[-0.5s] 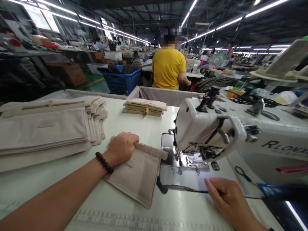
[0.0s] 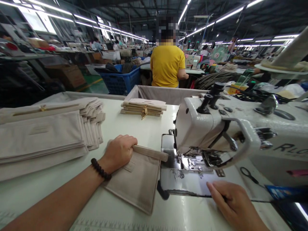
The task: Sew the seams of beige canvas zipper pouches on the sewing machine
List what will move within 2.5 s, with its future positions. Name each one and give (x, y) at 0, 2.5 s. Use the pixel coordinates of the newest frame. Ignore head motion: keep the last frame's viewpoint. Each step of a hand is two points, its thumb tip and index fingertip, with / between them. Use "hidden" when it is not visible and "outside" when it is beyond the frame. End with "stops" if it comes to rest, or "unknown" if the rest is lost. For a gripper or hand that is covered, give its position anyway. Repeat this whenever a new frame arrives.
left hand: (130, 146)/(134, 148) (155, 113)/(159, 111)

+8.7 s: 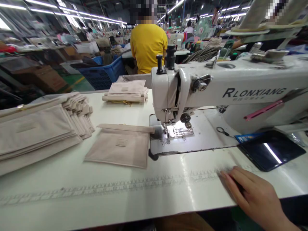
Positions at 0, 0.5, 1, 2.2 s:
metal bobbin case: hidden outside (188, 187) (162, 161)
right hand: (223, 178)/(227, 183) (209, 191)/(218, 205) (195, 190)/(188, 178) (207, 149)/(200, 143)

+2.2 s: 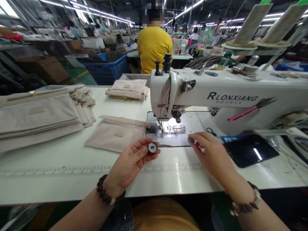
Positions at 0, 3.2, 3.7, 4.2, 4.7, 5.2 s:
metal bobbin case: (153, 148) hidden (162, 157) (187, 165) (188, 161) (180, 158)
empty silver bobbin: (192, 140) (200, 136) stops
bobbin wound with pale thread: hidden (299, 28) (191, 169) (190, 164) (186, 159) (182, 155)
right hand: (192, 143)/(188, 138) (307, 25)/(290, 36) (192, 176)/(184, 164) (194, 169)/(186, 159) (193, 169)/(185, 156) (199, 167)/(195, 155)

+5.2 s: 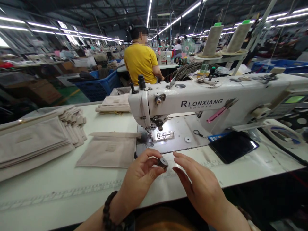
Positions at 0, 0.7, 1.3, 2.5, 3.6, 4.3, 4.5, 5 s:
metal bobbin case: (162, 164) (164, 162) (163, 162) (161, 166) (161, 129) (160, 131) stops
empty silver bobbin: (188, 139) (188, 139) (188, 139) (188, 139) (188, 139) (197, 123) (222, 73) (206, 75)
left hand: (164, 167)/(162, 158) (161, 157)/(163, 156) (165, 164)/(164, 156) (163, 168)/(160, 162) (162, 132)/(161, 125) (162, 134)/(161, 127) stops
right hand: (180, 171)/(174, 160) (181, 175)/(172, 172) (181, 175)/(173, 173) (201, 155)/(193, 153) (223, 112)/(218, 112) (201, 124)/(197, 119) (224, 78)/(223, 72) (212, 75)/(204, 74)

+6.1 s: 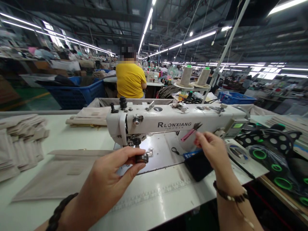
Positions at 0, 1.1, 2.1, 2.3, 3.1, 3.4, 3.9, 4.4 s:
metal bobbin case: (141, 158) (155, 150) (134, 194) (131, 199) (132, 202) (133, 203) (125, 196) (125, 197)
bobbin wound with pale thread: hidden hidden hidden hidden (132, 200) (134, 200) (127, 192) (127, 193)
pink thread snips: (190, 133) (189, 116) (218, 128) (205, 139) (152, 187) (149, 183) (146, 187) (138, 192)
left hand: (141, 163)/(144, 154) (156, 157)/(156, 143) unknown
right hand: (196, 131)/(199, 139) (188, 116)/(189, 112) (214, 131)/(214, 128) (204, 143)/(202, 137) (138, 200)/(135, 196) (136, 199)/(140, 203) (151, 184)/(150, 192) (141, 191)/(144, 202)

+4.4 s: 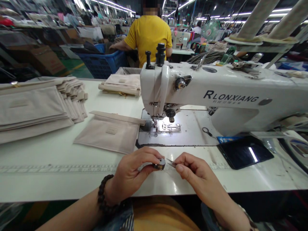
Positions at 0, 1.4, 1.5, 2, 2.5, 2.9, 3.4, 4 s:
metal bobbin case: (160, 165) (156, 159) (156, 159) (157, 159) (155, 158) (155, 156) (151, 161) (143, 175)
bobbin wound with pale thread: (161, 162) (157, 156) (157, 156) (158, 156) hidden hidden hidden hidden
pink thread snips: (175, 165) (176, 172) (180, 171) (166, 169) (228, 141) (280, 110) (272, 115) (272, 115)
left hand: (155, 164)/(161, 166) (153, 160)/(156, 159) (153, 160)/(156, 158) (154, 161)/(158, 159) (152, 160)/(155, 156) (154, 161)/(156, 154) (153, 165)/(153, 156) (146, 180)/(147, 169)
right hand: (175, 164)/(177, 173) (174, 173)/(181, 181) (178, 173)/(186, 179) (165, 171)/(171, 175) (225, 146)/(228, 143) (268, 108)/(282, 103) (161, 175)/(161, 168) (159, 174)/(154, 182)

